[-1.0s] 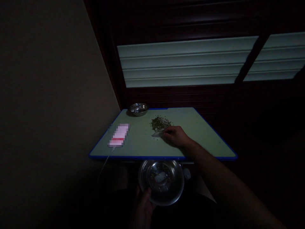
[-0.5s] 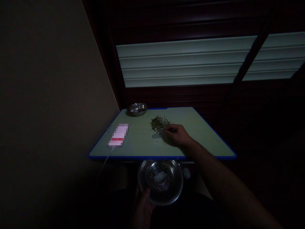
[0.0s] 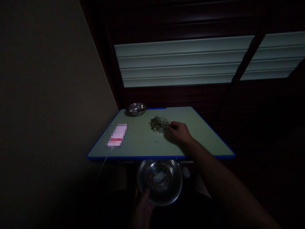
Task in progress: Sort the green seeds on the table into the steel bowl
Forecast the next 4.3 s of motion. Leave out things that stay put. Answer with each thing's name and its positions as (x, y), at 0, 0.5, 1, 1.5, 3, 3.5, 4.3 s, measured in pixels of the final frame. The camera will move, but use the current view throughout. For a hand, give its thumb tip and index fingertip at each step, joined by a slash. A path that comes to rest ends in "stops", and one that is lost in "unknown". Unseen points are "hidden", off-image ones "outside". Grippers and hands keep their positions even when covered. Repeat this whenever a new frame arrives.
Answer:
clear plastic scraper: (163, 130) (163, 130) (160, 134) (159, 138) hidden (160, 148) (163, 149)
right hand: (169, 128)/(168, 129) (168, 129)/(167, 130) (166, 131)/(165, 134) (164, 138)/(160, 133) unknown

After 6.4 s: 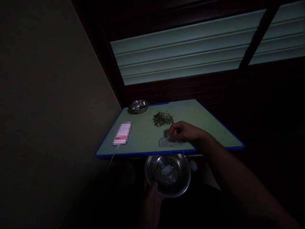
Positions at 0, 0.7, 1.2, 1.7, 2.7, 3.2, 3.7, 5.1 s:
clear plastic scraper: (169, 142) (163, 145) (163, 146) (168, 118) (169, 121) stops
right hand: (171, 141)/(170, 137) (164, 145)/(162, 141) (165, 145)/(163, 141) (170, 119)/(172, 119) (172, 123)/(172, 123) (169, 123)/(168, 123) (169, 123)/(168, 123) (171, 122)/(171, 124)

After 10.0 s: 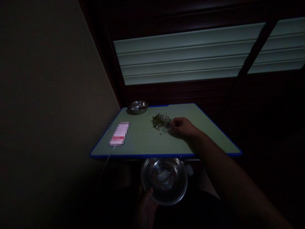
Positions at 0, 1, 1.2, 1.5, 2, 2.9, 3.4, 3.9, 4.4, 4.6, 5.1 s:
clear plastic scraper: (167, 128) (164, 131) (164, 132) (163, 133) (163, 135) (163, 142) (165, 145) (165, 147) stops
right hand: (172, 129)/(171, 127) (169, 132)/(166, 128) (168, 132)/(165, 128) (167, 133)/(164, 129) (166, 134)/(163, 130) (165, 142)/(160, 137) (165, 145)/(161, 140) (165, 147)/(161, 143) stops

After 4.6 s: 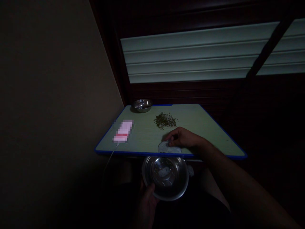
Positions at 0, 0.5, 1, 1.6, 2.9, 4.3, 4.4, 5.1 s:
clear plastic scraper: (168, 148) (168, 148) (168, 148) (171, 128) (170, 128) (161, 128) (160, 127) (170, 122)
right hand: (168, 147)/(163, 143) (168, 147)/(164, 142) (169, 148)/(164, 143) (174, 128)/(174, 129) (172, 127)/(170, 128) (165, 127)/(165, 129) (163, 126)/(164, 128) (173, 122)/(172, 123)

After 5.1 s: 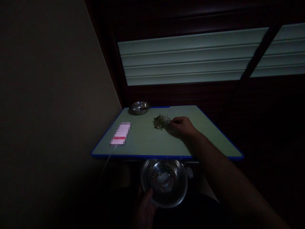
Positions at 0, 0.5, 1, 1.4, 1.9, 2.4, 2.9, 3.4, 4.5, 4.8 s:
clear plastic scraper: (168, 124) (167, 126) (167, 126) (166, 125) (166, 127) (167, 125) (167, 127) (166, 127) (165, 129) (164, 129)

